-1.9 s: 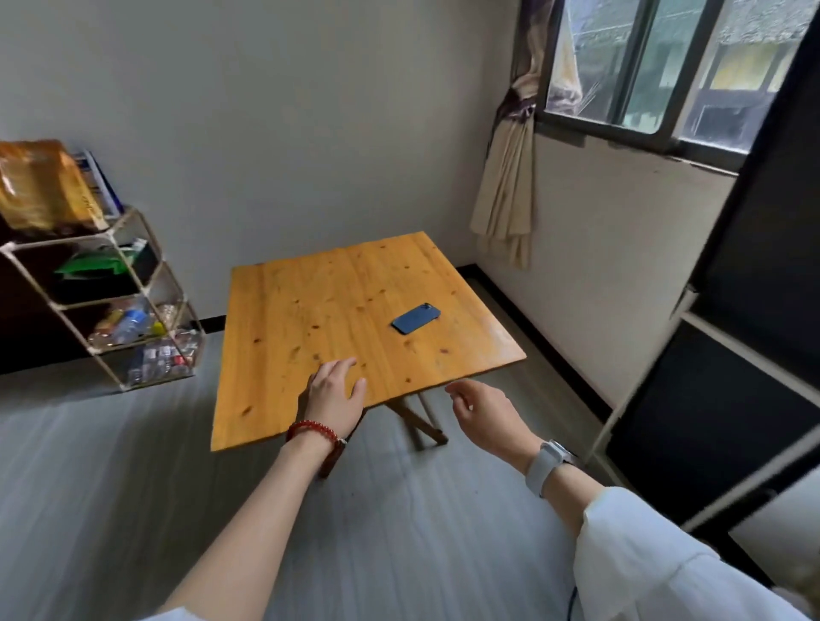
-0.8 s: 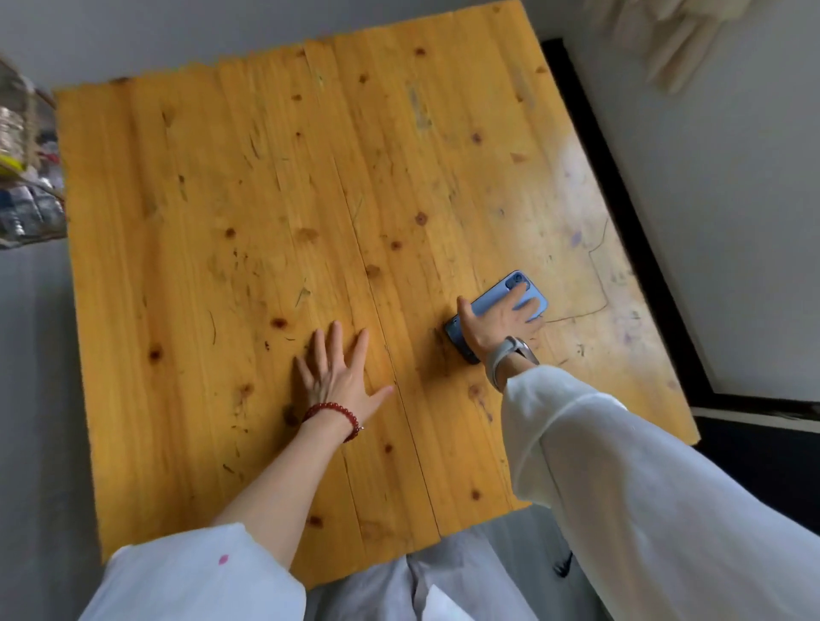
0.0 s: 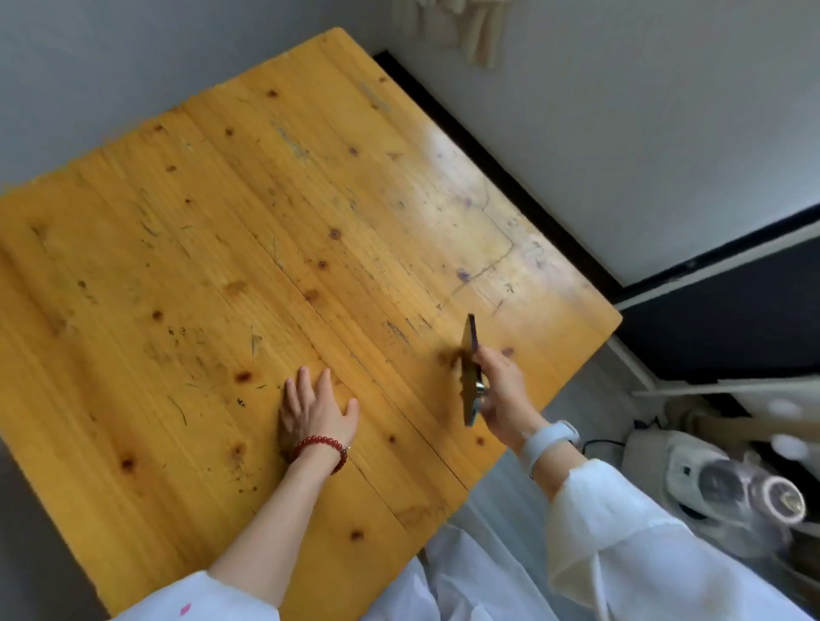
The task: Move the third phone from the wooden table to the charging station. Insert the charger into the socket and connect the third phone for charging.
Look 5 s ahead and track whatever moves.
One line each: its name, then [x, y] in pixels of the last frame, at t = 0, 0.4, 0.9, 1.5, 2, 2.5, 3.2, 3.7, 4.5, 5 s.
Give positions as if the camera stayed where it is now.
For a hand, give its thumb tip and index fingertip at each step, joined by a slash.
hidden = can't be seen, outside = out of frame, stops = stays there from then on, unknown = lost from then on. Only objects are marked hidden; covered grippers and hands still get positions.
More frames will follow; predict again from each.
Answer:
blue smartphone: [470, 369] [734, 509] outside outside hidden hidden outside outside outside outside
left hand: [351, 397]/[323, 365] [535, 411]/[523, 378] outside outside outside unknown
right hand: [471, 353]/[460, 350] [694, 477]/[646, 430] outside outside unknown

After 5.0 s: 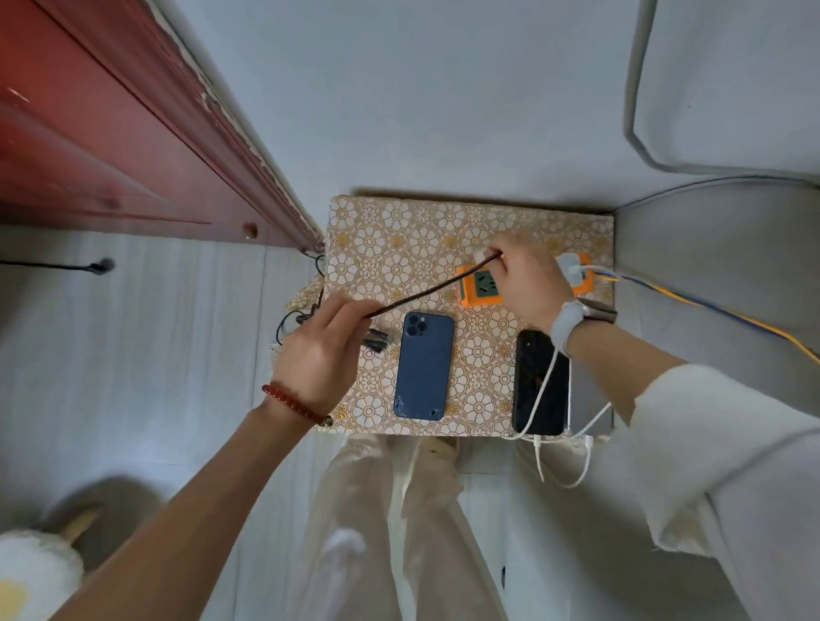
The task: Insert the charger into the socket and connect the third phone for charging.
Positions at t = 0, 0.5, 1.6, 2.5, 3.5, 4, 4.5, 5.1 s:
white charger plug: [494, 241] [504, 267] [498, 281] stops
black braided charging cable: [372, 314] [382, 283] [381, 269] [355, 283] [329, 271] [321, 265] [314, 262] [311, 259]
left hand: [363, 313]/[376, 302] [371, 288]/[376, 277] [373, 266]/[379, 258] [350, 300]/[347, 267] [334, 407]/[331, 404] [364, 489]/[363, 501] [395, 490]/[390, 484] [440, 393]/[383, 368]
right hand: [493, 251]/[490, 246] [512, 255]/[515, 251] [505, 268]/[522, 270] [507, 271]/[518, 260] [360, 355]/[351, 357] [368, 427]/[369, 433] [457, 469]/[459, 476] [446, 426]/[448, 430]

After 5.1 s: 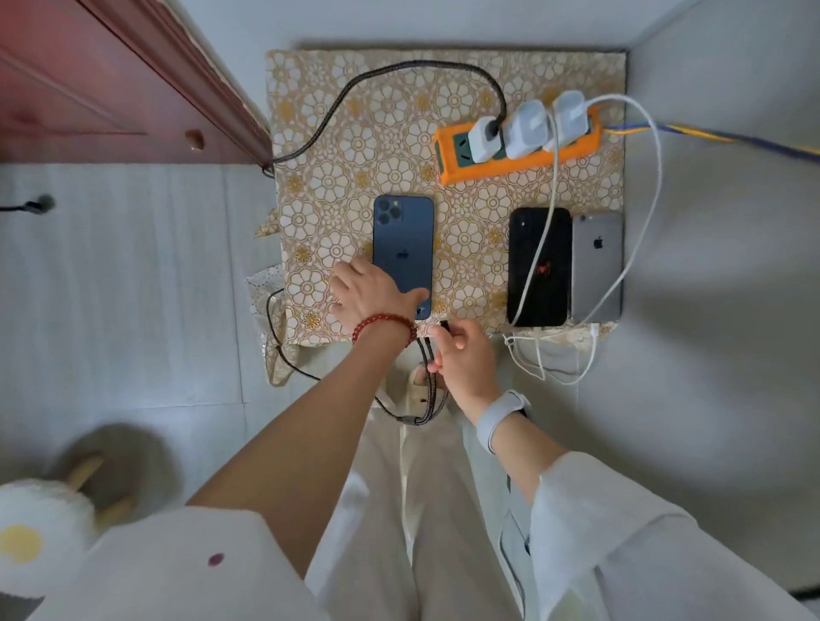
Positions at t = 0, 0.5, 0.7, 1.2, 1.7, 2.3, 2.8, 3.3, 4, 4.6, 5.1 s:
blue smartphone: [404, 253] [410, 263] [408, 268] [407, 271] [409, 270] [411, 270] [414, 270] [401, 273] [416, 291] [410, 241] [455, 263]
left hand: [424, 291]/[357, 269] [403, 282]/[392, 278] [397, 290]/[400, 286] [399, 295]/[403, 293] [402, 295]/[407, 291] [403, 292]/[410, 292] [409, 292]/[413, 293] [397, 298]/[398, 296] [398, 310]/[406, 302] [396, 261]/[398, 254] [431, 279]/[422, 282]
right hand: [433, 325]/[436, 330] [449, 326]/[444, 332] [452, 336]/[431, 337] [433, 340]/[421, 355] [433, 342]/[419, 355] [441, 333]/[434, 352] [441, 336]/[432, 354] [426, 335]/[417, 345] [404, 376]/[403, 380] [420, 337]/[425, 347] [469, 317]/[463, 270]

